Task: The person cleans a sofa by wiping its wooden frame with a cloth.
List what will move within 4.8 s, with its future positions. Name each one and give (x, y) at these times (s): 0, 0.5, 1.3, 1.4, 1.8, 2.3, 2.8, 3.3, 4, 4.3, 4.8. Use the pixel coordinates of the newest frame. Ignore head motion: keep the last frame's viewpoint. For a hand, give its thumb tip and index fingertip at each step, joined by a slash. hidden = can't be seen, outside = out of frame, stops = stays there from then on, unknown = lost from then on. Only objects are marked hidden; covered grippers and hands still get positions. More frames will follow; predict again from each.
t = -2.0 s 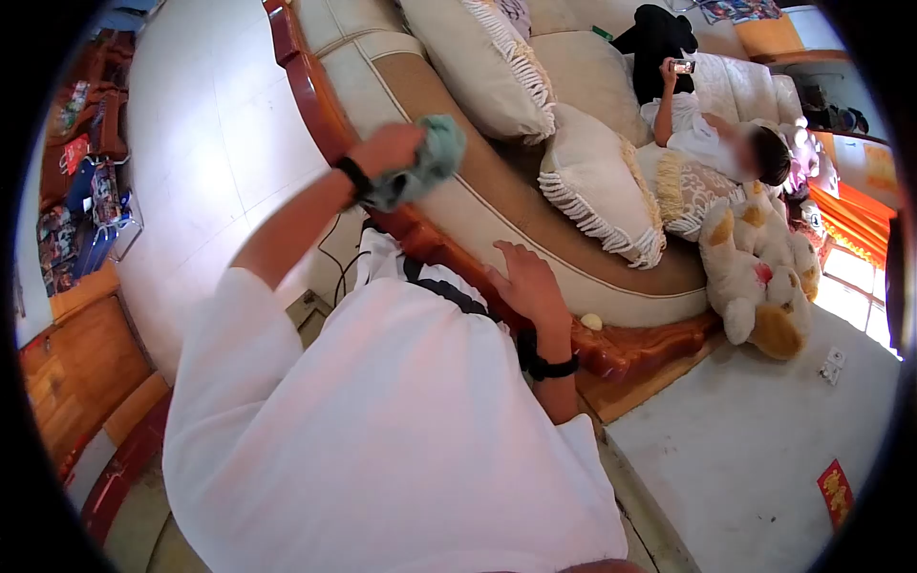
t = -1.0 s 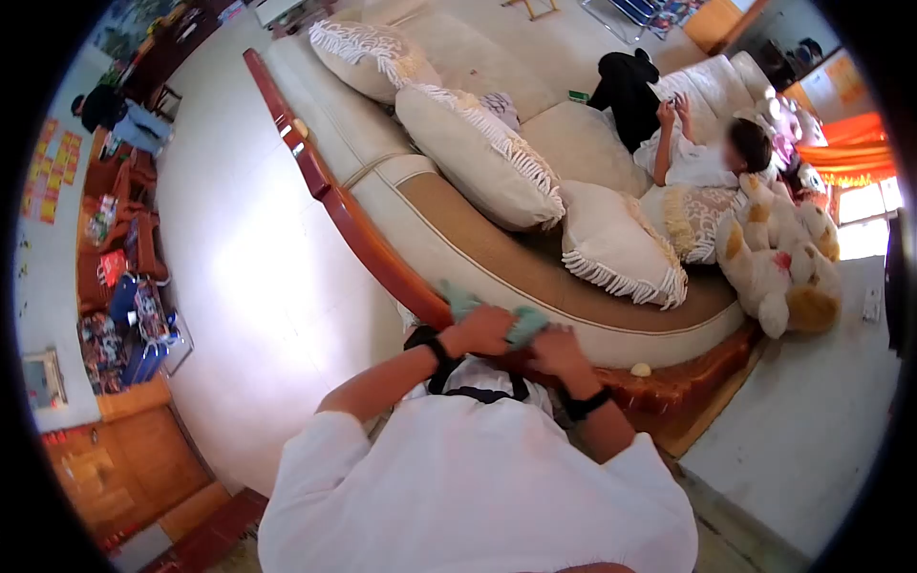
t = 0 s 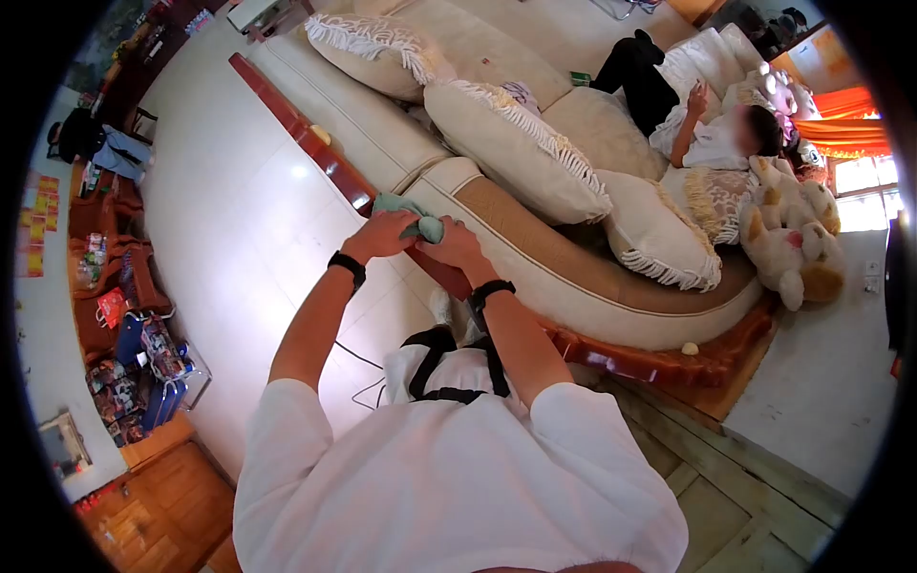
green cleaning cloth: (415, 221) (567, 317) (461, 248) (439, 234) (337, 204) (328, 148) (380, 151) (314, 96) (307, 107) (329, 131) (305, 123)
left hand: (416, 236)/(418, 219) (568, 322)/(557, 322) (428, 234)/(424, 226) (401, 231)/(397, 224) (306, 217)/(305, 207) (305, 140)/(314, 130) (358, 148)/(370, 144) (315, 71)/(323, 68) (302, 93)/(313, 84) (313, 128)/(332, 124) (290, 111)/(309, 118)
right hand: (420, 245)/(443, 219) (576, 333)/(581, 310) (485, 253)/(519, 243) (465, 240)/(494, 218) (362, 173)/(371, 148) (338, 140)/(356, 119) (406, 133)/(445, 128) (320, 101)/(350, 100) (310, 108)/(335, 108) (334, 132)/(360, 126) (310, 124)/(335, 127)

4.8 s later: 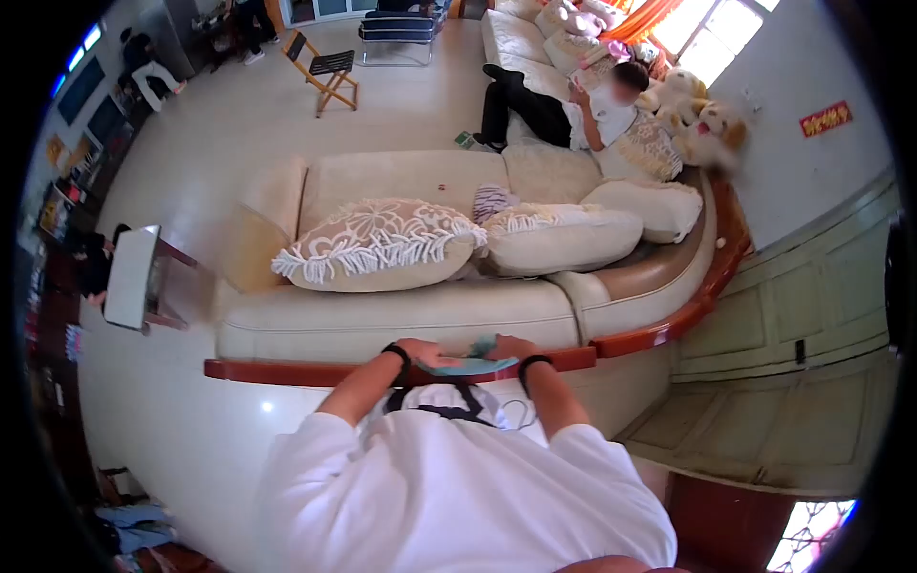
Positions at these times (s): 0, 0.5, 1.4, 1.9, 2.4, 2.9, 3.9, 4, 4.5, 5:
green cleaning cloth: (470, 361) (379, 368) (336, 365) (418, 366) (337, 357) (224, 350) (230, 357) (220, 359) (288, 366) (212, 365)
left hand: (457, 364)/(448, 355) (367, 381)/(358, 362) (325, 379)/(325, 365) (401, 380)/(398, 360) (312, 360)/(304, 358) (214, 360)/(211, 354) (199, 369)/(203, 355) (200, 372)/(197, 357) (263, 364)/(268, 366) (191, 360)/(195, 368)
right hand: (488, 356)/(498, 339) (390, 370)/(404, 345) (349, 380)/(351, 343) (424, 380)/(438, 346) (347, 371)/(364, 345) (229, 366)/(242, 352) (246, 371)/(249, 350) (232, 368)/(233, 349) (321, 369)/(329, 360) (210, 362)/(228, 352)

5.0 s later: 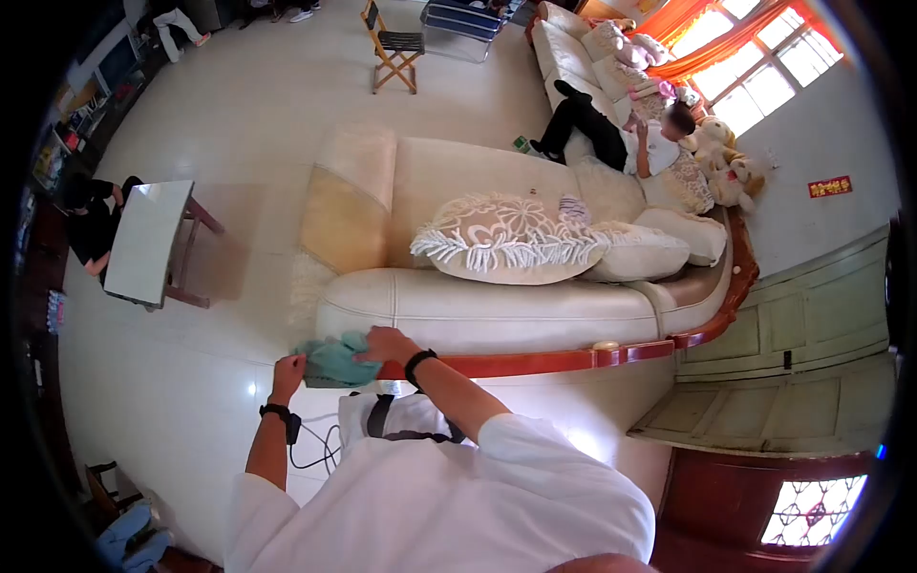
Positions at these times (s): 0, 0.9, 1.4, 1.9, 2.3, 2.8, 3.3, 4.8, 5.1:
green cleaning cloth: (338, 360) (399, 359) (314, 362) (412, 367) (431, 358) (330, 358) (312, 362) (447, 343) (444, 358)
left hand: (299, 353)/(297, 363) (375, 364)/(372, 349) (312, 368)/(302, 352) (414, 384)/(413, 353) (439, 376)/(445, 348) (333, 381)/(330, 348) (344, 388)/(361, 365) (460, 357)/(450, 338) (456, 369)/(449, 346)
right hand: (349, 357)/(366, 343) (418, 367)/(424, 343) (328, 382)/(316, 366) (441, 391)/(432, 368) (456, 373)/(462, 347) (351, 368)/(355, 338) (331, 353)/(331, 340) (481, 358)/(484, 330) (480, 374)/(474, 342)

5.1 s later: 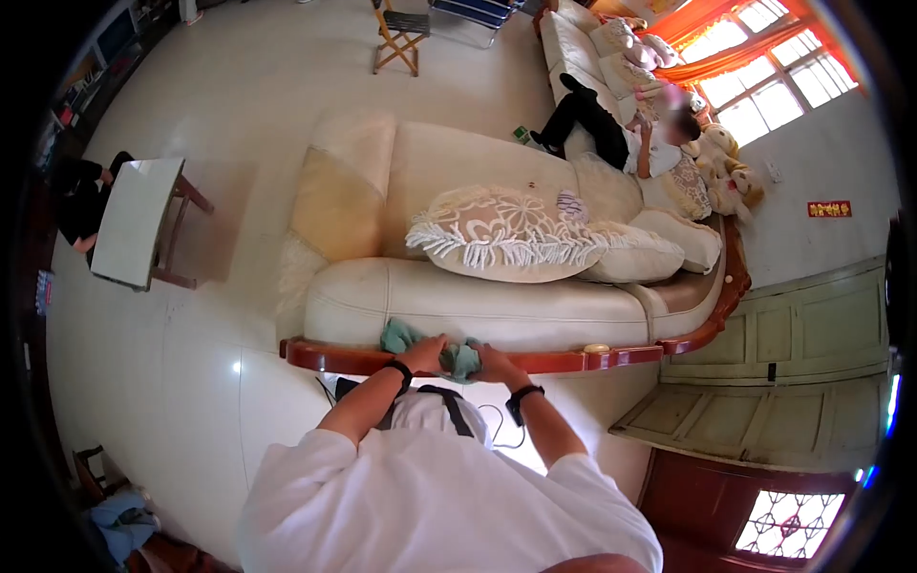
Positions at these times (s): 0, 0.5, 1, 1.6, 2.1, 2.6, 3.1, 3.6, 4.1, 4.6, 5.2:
green cleaning cloth: (437, 352) (332, 343) (358, 341) (315, 334) (318, 332) (317, 337) (324, 334) (464, 339) (502, 338) (418, 321) (580, 345)
left hand: (449, 365)/(443, 340) (321, 350)/(315, 333) (337, 348)/(336, 340) (308, 329)/(311, 327) (305, 323)/(306, 331) (303, 336)/(304, 336) (308, 362)/(315, 341) (460, 364)/(464, 343) (470, 364)/(483, 335) (385, 365)/(378, 330) (554, 368)/(558, 344)
right hand: (473, 371)/(468, 337) (346, 342)/(365, 331) (392, 362)/(406, 331) (318, 328)/(328, 313) (337, 332)/(341, 317) (335, 330)/(342, 328) (333, 342)/(331, 320) (491, 356)/(491, 340) (513, 346)/(533, 331) (452, 369)/(460, 341) (608, 355)/(622, 340)

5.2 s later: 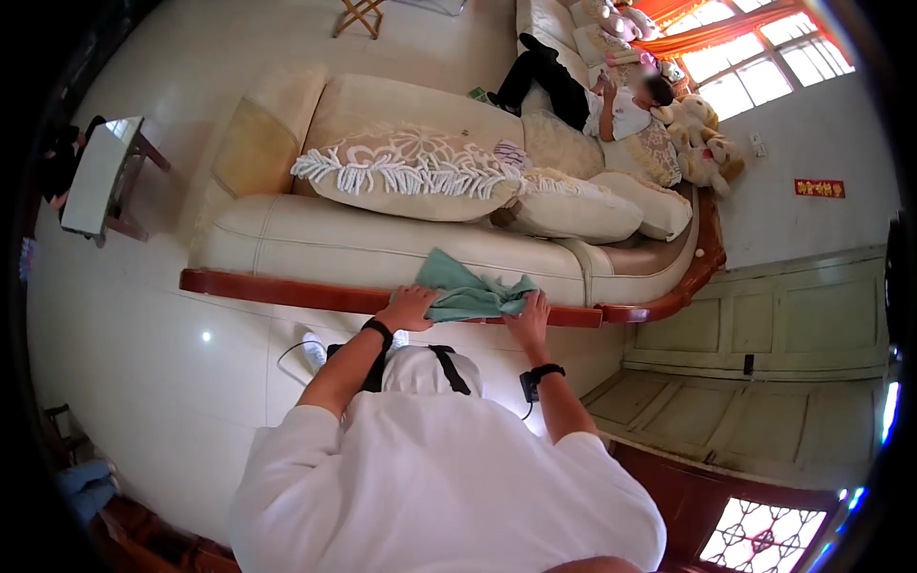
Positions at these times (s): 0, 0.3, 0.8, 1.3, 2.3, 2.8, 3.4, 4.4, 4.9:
green cleaning cloth: (466, 291) (418, 286) (367, 288) (318, 292) (397, 302) (488, 306) (522, 304) (542, 307) (553, 305)
left hand: (432, 318)/(439, 288) (382, 314)/(383, 284) (350, 313)/(345, 284) (303, 312)/(285, 276) (418, 317)/(407, 290) (499, 320)/(491, 299) (536, 326)/(525, 304) (536, 320)/(530, 305) (544, 322)/(541, 302)
right hand: (503, 308)/(522, 289) (433, 316)/(436, 281) (428, 300)/(426, 282) (353, 307)/(350, 275) (443, 311)/(438, 293) (528, 316)/(528, 291) (562, 328)/(558, 301) (584, 328)/(572, 307) (589, 331)/(587, 304)

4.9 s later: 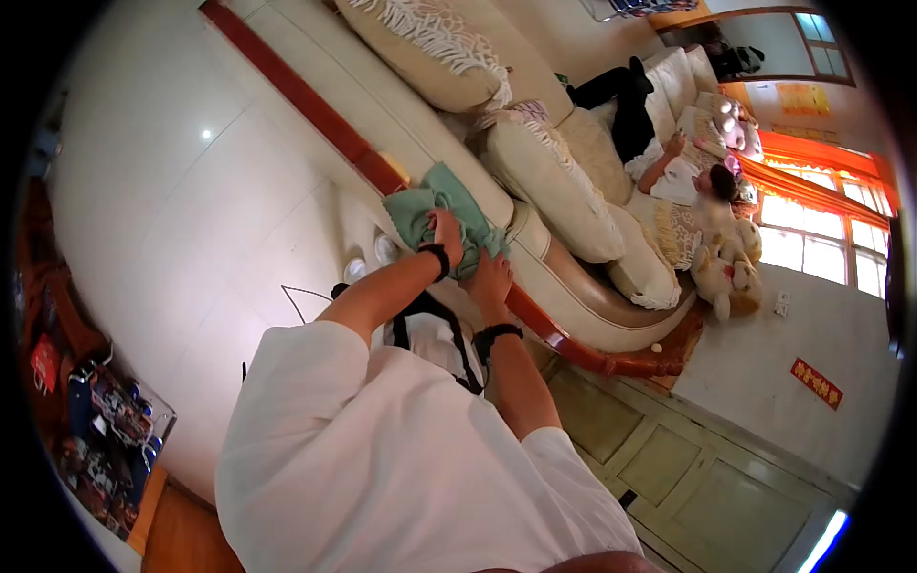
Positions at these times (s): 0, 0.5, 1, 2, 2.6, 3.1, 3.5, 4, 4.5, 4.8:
green cleaning cloth: (444, 219) (416, 180) (485, 246) (537, 298) (582, 343) (581, 346) (602, 365) (624, 361) (630, 361) (631, 356)
left hand: (423, 232)/(437, 212) (402, 205)/(414, 184) (459, 285)/(474, 243) (505, 290)/(518, 274) (553, 347)/(569, 324) (554, 350)/(575, 333) (583, 368)/(601, 356) (607, 375)/(627, 366) (620, 374)/(631, 361) (621, 380)/(630, 363)
right hand: (463, 279)/(482, 247) (409, 230)/(423, 200) (511, 299)/(517, 286) (547, 333)/(553, 317) (594, 374)/(612, 360) (583, 366)/(586, 360) (607, 387)/(616, 381) (621, 366)/(626, 362) (631, 374)/(632, 371) (628, 371)/(632, 365)

